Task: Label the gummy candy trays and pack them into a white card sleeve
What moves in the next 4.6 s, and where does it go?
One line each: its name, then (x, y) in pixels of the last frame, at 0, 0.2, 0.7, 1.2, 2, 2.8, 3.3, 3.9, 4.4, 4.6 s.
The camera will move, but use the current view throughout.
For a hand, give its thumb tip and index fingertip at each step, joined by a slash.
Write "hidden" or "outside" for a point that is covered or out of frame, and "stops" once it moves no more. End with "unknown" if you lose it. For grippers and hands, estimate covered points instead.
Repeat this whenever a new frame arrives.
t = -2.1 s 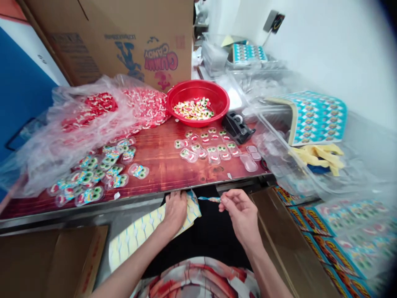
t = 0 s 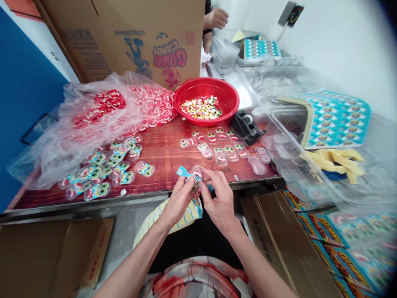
yellow label backing sheet: (163, 219) (163, 219) (163, 219) (163, 219) (163, 219) (163, 219) (165, 219) (173, 244) (172, 253) (173, 252)
clear gummy candy tray: (196, 179) (195, 178) (187, 175) (192, 179) (175, 183) (172, 181) hidden hidden hidden hidden
blue candy label: (192, 177) (192, 177) (186, 176) (191, 180) (176, 185) (174, 182) hidden hidden hidden hidden
left hand: (197, 177)/(198, 175) (194, 176)/(197, 176) (185, 172)/(186, 183) (193, 178)/(192, 184) (168, 182)/(184, 185) (171, 181)/(178, 183) (134, 160)/(116, 150) (187, 204)/(188, 210) (195, 208)/(197, 211) (194, 209)/(197, 213)
right hand: (205, 182)/(198, 169) (203, 181)/(197, 169) (207, 183)/(209, 178) (197, 184)/(199, 186) (178, 189)/(186, 176) (175, 188)/(171, 185) (197, 206)/(197, 194) (195, 213)/(197, 196) (196, 206)/(191, 207) (196, 207)/(192, 208)

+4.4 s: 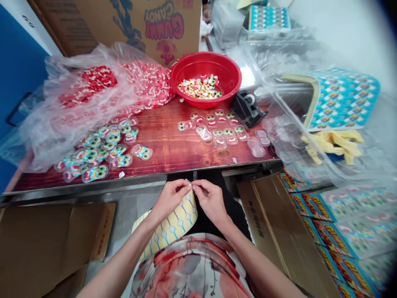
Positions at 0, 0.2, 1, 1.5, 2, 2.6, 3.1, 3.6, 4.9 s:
yellow label backing sheet: (171, 225) (172, 224) (176, 217) (172, 210) (163, 195) (163, 190) stops
clear gummy candy tray: (204, 133) (204, 133) (204, 133) (204, 133) (204, 133) (205, 136) (203, 154) (196, 164) (191, 161)
blue candy label: (198, 195) (199, 194) (205, 185) (237, 163) (224, 157) (233, 136) (225, 142) (195, 156) (190, 156)
left hand: (193, 187)/(195, 190) (192, 188)/(196, 192) (187, 185)/(189, 189) (197, 186)/(201, 186) (201, 186)/(206, 185) (204, 131)/(207, 132) (202, 154)/(200, 152) (197, 165)/(196, 162) (189, 160)/(189, 161)
right hand: (194, 186)/(189, 186) (195, 186)/(190, 187) (212, 179)/(213, 182) (255, 161)/(254, 164) (223, 171)/(225, 167) (232, 155)/(231, 153) (222, 157)/(224, 154) (204, 168)/(200, 161) (198, 167)/(194, 162)

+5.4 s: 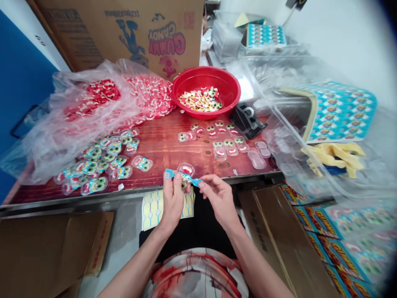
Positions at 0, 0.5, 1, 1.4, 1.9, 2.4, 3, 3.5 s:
yellow label backing sheet: (160, 208) (160, 208) (160, 208) (160, 208) (160, 208) (160, 208) (166, 204) (201, 182)
clear gummy candy tray: (185, 177) (189, 183) (179, 181) (176, 177) (177, 177) (169, 181) (145, 147) (145, 147)
blue candy label: (184, 177) (188, 183) (181, 180) (181, 176) (177, 177) (170, 180) (146, 147) (146, 147)
left hand: (182, 172)/(182, 180) (195, 185)/(195, 183) (170, 177)/(185, 177) (175, 176)/(183, 179) (181, 179)/(181, 188) (169, 176)/(173, 178) (136, 177)/(137, 170) (125, 196)/(127, 187)
right hand: (202, 183)/(202, 183) (191, 187)/(194, 184) (180, 184)/(190, 167) (191, 176)/(192, 174) (183, 182)/(178, 186) (183, 186)/(175, 189) (183, 215)/(175, 203) (204, 198)/(198, 196)

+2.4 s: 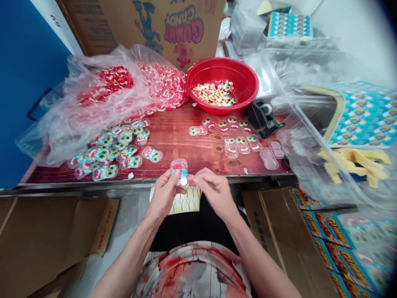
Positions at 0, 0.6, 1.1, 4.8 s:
yellow label backing sheet: (178, 200) (173, 197) (211, 179) hidden
clear gummy candy tray: (180, 174) (158, 139) stops
blue candy label: (180, 173) (158, 139) stops
blue patterned label sheet: (367, 113) (367, 113) (367, 113) outside
left hand: (181, 169)/(183, 171) (146, 167)/(148, 161) (137, 185)/(139, 177) (228, 158)/(228, 150)
right hand: (195, 180)/(186, 183) (189, 209)/(181, 196) (213, 194)/(207, 192) (393, 101)/(364, 103)

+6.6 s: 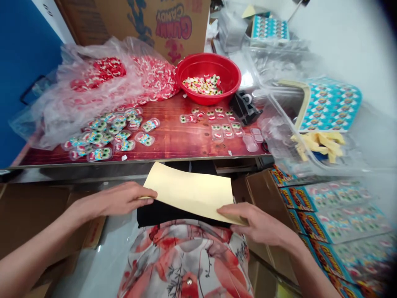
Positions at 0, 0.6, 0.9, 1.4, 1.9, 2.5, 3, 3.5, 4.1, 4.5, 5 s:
blue patterned label sheet: (191, 193) (193, 184) (191, 186) (192, 185) (190, 185) (193, 184) (200, 193) (185, 162) (199, 177) (198, 188) (184, 177)
left hand: (151, 201)/(159, 198) (152, 181)/(151, 182) (157, 184)/(150, 192) (158, 178)/(149, 187) (153, 185)/(147, 179) (150, 180)/(148, 183) (164, 171)/(160, 174) (185, 172)/(187, 164) (195, 170)/(194, 174) (156, 197)/(153, 207) (143, 189)/(136, 204)
right hand: (231, 228)/(217, 212) (231, 197)/(231, 204) (230, 191)/(236, 203) (228, 190)/(235, 201) (232, 189)/(232, 191) (233, 189)/(234, 187) (190, 175)/(194, 176) (195, 144)/(199, 153) (207, 159)/(208, 168) (229, 164)/(237, 168) (223, 131)/(242, 137)

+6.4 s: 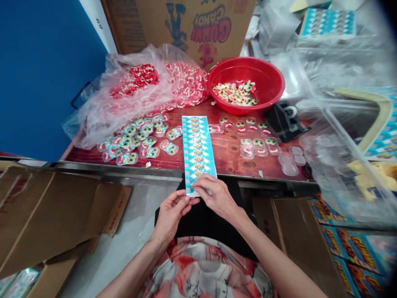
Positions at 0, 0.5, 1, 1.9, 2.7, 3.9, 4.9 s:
blue patterned label sheet: (198, 154) (196, 146) (195, 145) (195, 150) (175, 145) stops
clear gummy candy tray: (216, 129) (216, 129) (216, 129) (216, 129) (216, 129) (219, 137) (215, 163)
blue candy label: (200, 190) (194, 184) (194, 184) (193, 182) (252, 146) (237, 148) (216, 164)
left hand: (191, 195)/(190, 192) (191, 191)/(194, 189) (194, 188)/(194, 188) (187, 184)/(185, 185) (165, 178)/(160, 179) (219, 141)/(218, 139) (219, 158)/(213, 161)
right hand: (196, 187)/(191, 190) (194, 187)/(190, 193) (195, 184)/(192, 191) (194, 176)/(194, 180) (263, 149)/(266, 150) (247, 154)/(245, 157) (221, 171)/(223, 169)

